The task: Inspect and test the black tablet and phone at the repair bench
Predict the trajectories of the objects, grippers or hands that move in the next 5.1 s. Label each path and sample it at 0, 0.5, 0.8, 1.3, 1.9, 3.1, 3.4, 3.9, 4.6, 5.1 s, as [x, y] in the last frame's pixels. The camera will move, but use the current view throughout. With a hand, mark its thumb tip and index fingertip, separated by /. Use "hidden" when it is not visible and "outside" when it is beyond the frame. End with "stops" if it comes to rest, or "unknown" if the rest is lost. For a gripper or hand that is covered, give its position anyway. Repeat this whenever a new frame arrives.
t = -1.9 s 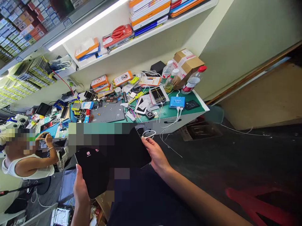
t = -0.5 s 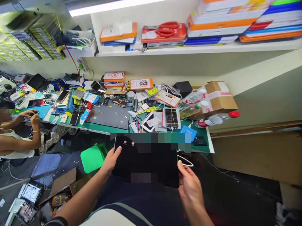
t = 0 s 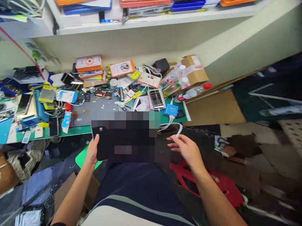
black tablet: [124, 140] [118, 138] [121, 133] [120, 135] [120, 135] [96, 125] [97, 125] [96, 122] [107, 113] [107, 113]
white charging cable: [176, 126] [213, 156] [168, 121] [153, 123] [149, 124] [154, 125] [154, 125] [153, 126] [151, 123] [153, 121]
left hand: [97, 136]/[101, 135] [93, 130]/[96, 126] [101, 126]/[103, 123] [107, 132]/[105, 128] [110, 130]/[107, 127] [82, 126]/[79, 126] [83, 125]/[79, 125] [85, 119]/[81, 120] [158, 95]/[156, 97] [163, 94]/[160, 94]
right hand: [170, 134]/[170, 137] outside [174, 108]/[174, 113] [158, 105]/[160, 106] [160, 106]/[158, 106] [156, 112]/[157, 112] [156, 112]/[157, 112] [156, 110]/[157, 110] [161, 102]/[158, 104] [164, 102]/[160, 102]

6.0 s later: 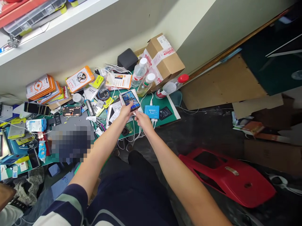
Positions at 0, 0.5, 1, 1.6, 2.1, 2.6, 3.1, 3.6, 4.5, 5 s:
black tablet: [70, 144] [70, 144] [70, 144] [70, 144] [70, 144] [70, 144] [71, 152] [67, 148] [155, 157] [184, 167]
white charging cable: [134, 131] [134, 131] [134, 131] [148, 131] [148, 139] [159, 160] [143, 176] [144, 175] [215, 150] [250, 177]
right hand: [134, 110]/[134, 115] [133, 111]/[132, 115] [132, 111]/[133, 115] [147, 125]/[146, 126] [169, 132]/[164, 132] [176, 157]/[165, 153] [146, 156]/[145, 154] [151, 162]/[149, 156] [235, 164]/[201, 160] [267, 163]/[224, 158]

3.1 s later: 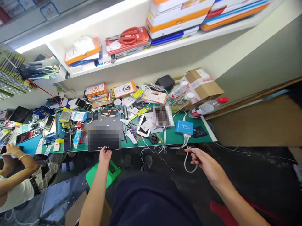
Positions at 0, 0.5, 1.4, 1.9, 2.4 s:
black tablet: [104, 139] [104, 134] [204, 140] [235, 148] [235, 148]
white charging cable: [186, 168] [187, 169] [277, 141] outside outside
left hand: [104, 145]/[105, 146] [105, 136]/[106, 136] [203, 148]/[189, 144] [240, 155]/[206, 143] [240, 163]/[207, 151]
right hand: [193, 148]/[186, 153] [198, 154]/[190, 155] [301, 146]/[261, 149] outside/[289, 154] outside/[300, 153]

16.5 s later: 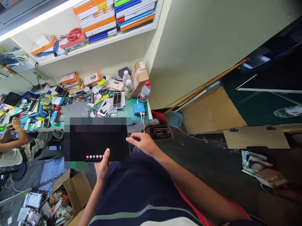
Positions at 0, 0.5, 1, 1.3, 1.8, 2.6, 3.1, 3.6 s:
right hand: [127, 139]/[132, 145] [124, 139]/[130, 145] [122, 138]/[127, 143] [122, 136]/[123, 139] [123, 134]/[123, 139] stops

